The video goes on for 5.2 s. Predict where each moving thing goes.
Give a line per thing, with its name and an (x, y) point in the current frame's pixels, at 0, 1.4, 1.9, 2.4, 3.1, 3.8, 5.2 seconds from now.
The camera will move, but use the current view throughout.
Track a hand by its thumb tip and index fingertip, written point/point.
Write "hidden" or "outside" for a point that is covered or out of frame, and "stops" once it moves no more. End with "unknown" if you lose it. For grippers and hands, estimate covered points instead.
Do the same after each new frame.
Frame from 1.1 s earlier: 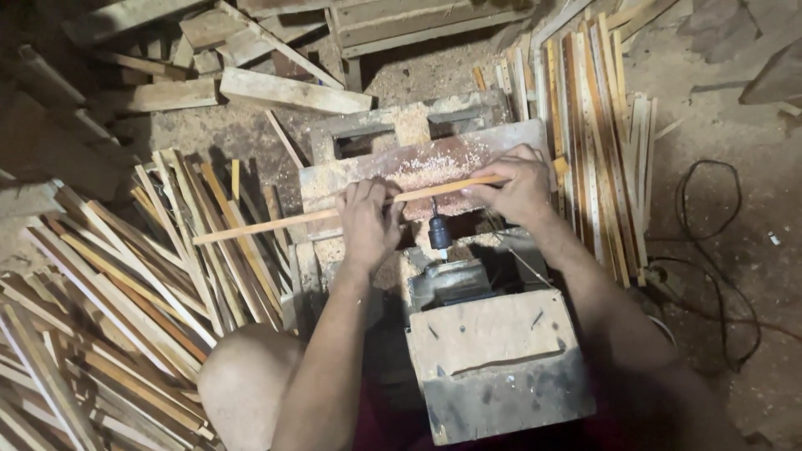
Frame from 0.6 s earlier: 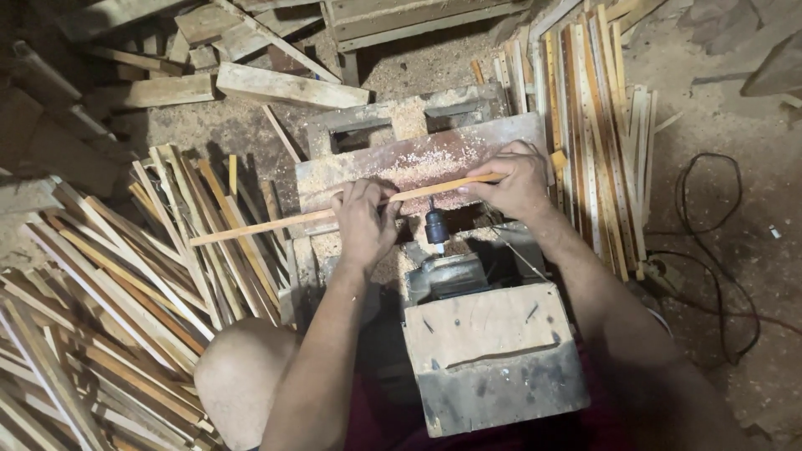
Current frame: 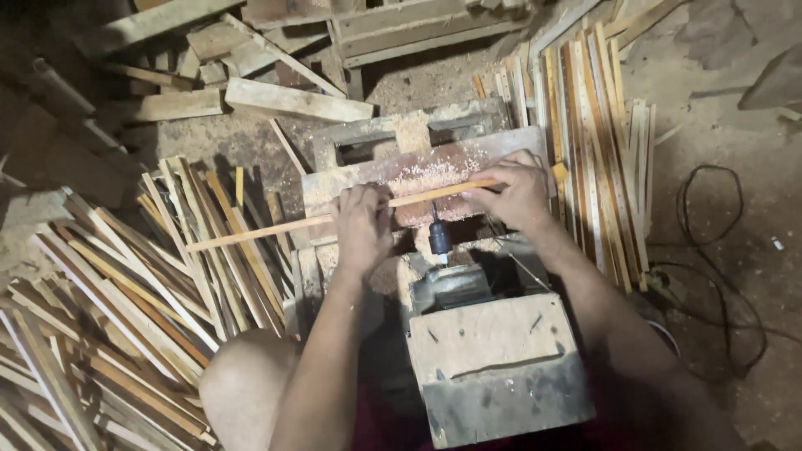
long thin orange wooden strip: (342, 215) (331, 216) (328, 220) (330, 227) (315, 222) (315, 230) (298, 230)
left hand: (384, 210)/(386, 200) (386, 209)/(394, 195) (401, 210)/(398, 202) (401, 217)/(400, 209) (399, 208)/(398, 202) (400, 214)/(398, 210) (393, 213)/(399, 199)
right hand: (465, 193)/(473, 176) (459, 198)/(465, 181) (454, 202)/(461, 187) (458, 208)/(465, 192) (455, 204)/(459, 188) (457, 205)/(461, 187) (449, 202)/(455, 187)

